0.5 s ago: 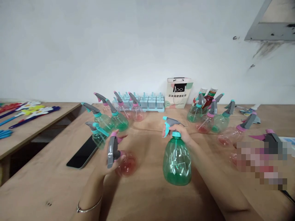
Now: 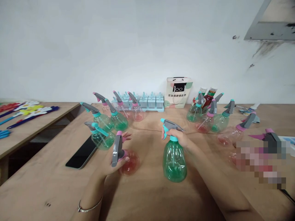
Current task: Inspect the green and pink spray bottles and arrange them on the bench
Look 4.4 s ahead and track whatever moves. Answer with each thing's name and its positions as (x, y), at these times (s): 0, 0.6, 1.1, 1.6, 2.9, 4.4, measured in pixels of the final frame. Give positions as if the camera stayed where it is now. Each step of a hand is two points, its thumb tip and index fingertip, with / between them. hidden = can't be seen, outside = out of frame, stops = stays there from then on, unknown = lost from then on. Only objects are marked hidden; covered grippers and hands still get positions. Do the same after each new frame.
green spray bottle: (174, 156) (188, 133) (214, 134) stops
pink spray bottle: (127, 161) (128, 160) (128, 161) (128, 161) (162, 152) (173, 158)
pale green spray bottle: (102, 138) (102, 138) (102, 138) (102, 138) (102, 138) (140, 142)
left hand: (129, 153)/(129, 132) (129, 154)/(131, 136) (129, 154)/(128, 133) (129, 154)/(129, 135) (98, 136)/(66, 137) (141, 147)/(138, 135)
right hand: (166, 132)/(164, 135) (188, 121)/(191, 125) (219, 121)/(220, 124) (219, 123)/(242, 117) (164, 126)/(159, 120) (170, 126)/(165, 127)

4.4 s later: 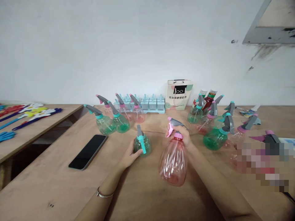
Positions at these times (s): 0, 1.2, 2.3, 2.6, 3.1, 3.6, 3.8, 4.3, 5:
pink spray bottle: (174, 158) (179, 150) (224, 155) stops
pale green spray bottle: (142, 144) (142, 144) (143, 145) (149, 143) (156, 145) (156, 139) (160, 146) (159, 146) (168, 152)
green spray bottle: (121, 122) (121, 122) (121, 122) (121, 122) (121, 122) (121, 122) (121, 122) (120, 123) (136, 133)
left hand: (142, 149)/(140, 137) (143, 149)/(140, 137) (143, 149)/(141, 136) (146, 147)/(142, 134) (130, 132)/(122, 124) (156, 152)/(151, 131) (156, 156)/(159, 137) (128, 126)/(110, 120) (140, 138)/(130, 131)
right hand: (171, 127)/(166, 128) (179, 128)/(178, 129) (198, 159)/(205, 154) (147, 153)/(153, 127) (152, 129)/(153, 128) (160, 123)/(163, 123) (159, 126)/(161, 125) (161, 125)/(159, 118) (169, 123)/(166, 122)

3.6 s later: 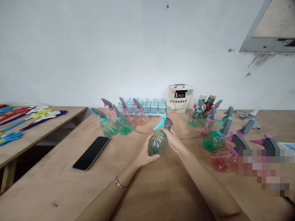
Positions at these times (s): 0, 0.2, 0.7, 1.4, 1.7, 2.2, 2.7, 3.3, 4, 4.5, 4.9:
pale green spray bottle: (158, 142) (161, 148) (161, 148) (170, 154) (173, 158) (172, 162) (169, 159) (170, 160) (179, 126) (182, 116) (183, 115)
green spray bottle: (124, 125) (124, 125) (123, 125) (138, 136) (146, 143) stops
left hand: (158, 154)/(153, 134) (158, 157)/(161, 139) (130, 128)/(113, 123) (142, 141)/(133, 133) (149, 152)/(141, 136) (149, 152)/(145, 136) (149, 153)/(145, 136) (149, 152)/(146, 136) (149, 152)/(145, 136) (149, 152)/(145, 136) (149, 150)/(143, 135)
right hand: (161, 126)/(165, 126) (160, 129)/(162, 128) (163, 128)/(161, 122) (170, 126)/(167, 125) (170, 125)/(165, 128) (167, 127)/(165, 133) (167, 127)/(165, 131) (165, 126)/(162, 133) (174, 124)/(183, 117) (180, 122)/(188, 118) (175, 125)/(177, 122)

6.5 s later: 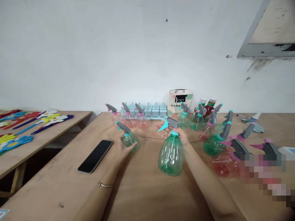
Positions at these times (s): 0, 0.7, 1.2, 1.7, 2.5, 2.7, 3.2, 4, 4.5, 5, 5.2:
green spray bottle: (171, 153) (172, 162) (175, 168) (173, 168) (178, 171) (177, 139) (190, 131) (192, 129) stops
green spray bottle: (130, 139) (138, 147) (139, 148) (139, 148) (140, 148) (140, 149) (140, 147) (146, 147) (159, 149) (161, 149) (162, 148)
left hand: (136, 142)/(126, 137) (144, 153)/(137, 141) (144, 153)/(138, 141) (144, 154)/(138, 142) (145, 154)/(138, 142) (145, 154)/(138, 142) (145, 154)/(138, 142) (150, 155)/(142, 141) (155, 159)/(154, 144) (146, 122)/(136, 116) (147, 115)/(137, 108)
right hand: (171, 126)/(161, 128) (168, 131)/(160, 130) (167, 134)/(162, 137) (165, 135)/(161, 137) (166, 140)/(161, 141) (176, 122)/(176, 125) (188, 121)/(193, 119) (164, 144)/(167, 133) (156, 158)/(159, 141) (158, 155)/(162, 140) (158, 154)/(163, 140)

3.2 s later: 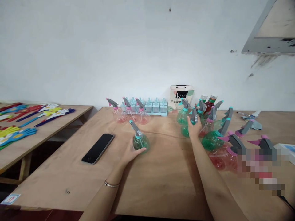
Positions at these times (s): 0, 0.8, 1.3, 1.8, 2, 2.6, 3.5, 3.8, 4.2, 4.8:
green spray bottle: (141, 141) (146, 140) (158, 143) (160, 143) (161, 142) (162, 141) (166, 138) (170, 147) (172, 153) (169, 153)
pink spray bottle: (143, 115) (143, 115) (143, 115) (143, 115) (143, 115) (142, 125) (140, 150) (142, 151) stops
left hand: (145, 147)/(138, 136) (150, 148)/(142, 135) (155, 152)/(154, 138) (146, 117)/(137, 111) (147, 110)/(137, 103) unknown
right hand: (188, 117)/(193, 114) (163, 139)/(166, 128) (155, 151)/(158, 136) (158, 149)/(162, 135) (158, 148)/(162, 135) (159, 148)/(166, 131) (173, 120)/(168, 117) (172, 120)/(170, 122) (166, 126)/(163, 129) (164, 128)/(160, 132)

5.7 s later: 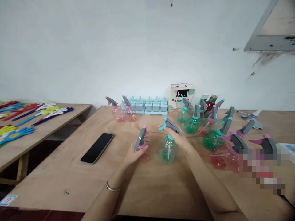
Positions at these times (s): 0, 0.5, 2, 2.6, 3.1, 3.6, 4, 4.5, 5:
green spray bottle: (168, 148) (190, 136) (197, 136) stops
pink spray bottle: (144, 151) (144, 151) (164, 151) (167, 155) (177, 166) (175, 168) (171, 169) (169, 171) (172, 152)
pink spray bottle: (130, 113) (130, 113) (130, 113) (130, 113) (133, 121) (138, 135) (143, 141) stops
left hand: (148, 145)/(149, 138) (148, 145)/(148, 136) (153, 149)/(151, 135) (134, 109)/(124, 104) unknown
right hand: (164, 127)/(160, 127) (187, 121)/(188, 121) (157, 139)/(158, 125) (160, 134)/(159, 133) (175, 130)/(160, 134) (169, 131)/(157, 129) (169, 131)/(156, 130) (173, 132)/(156, 130) (171, 138)/(173, 141)

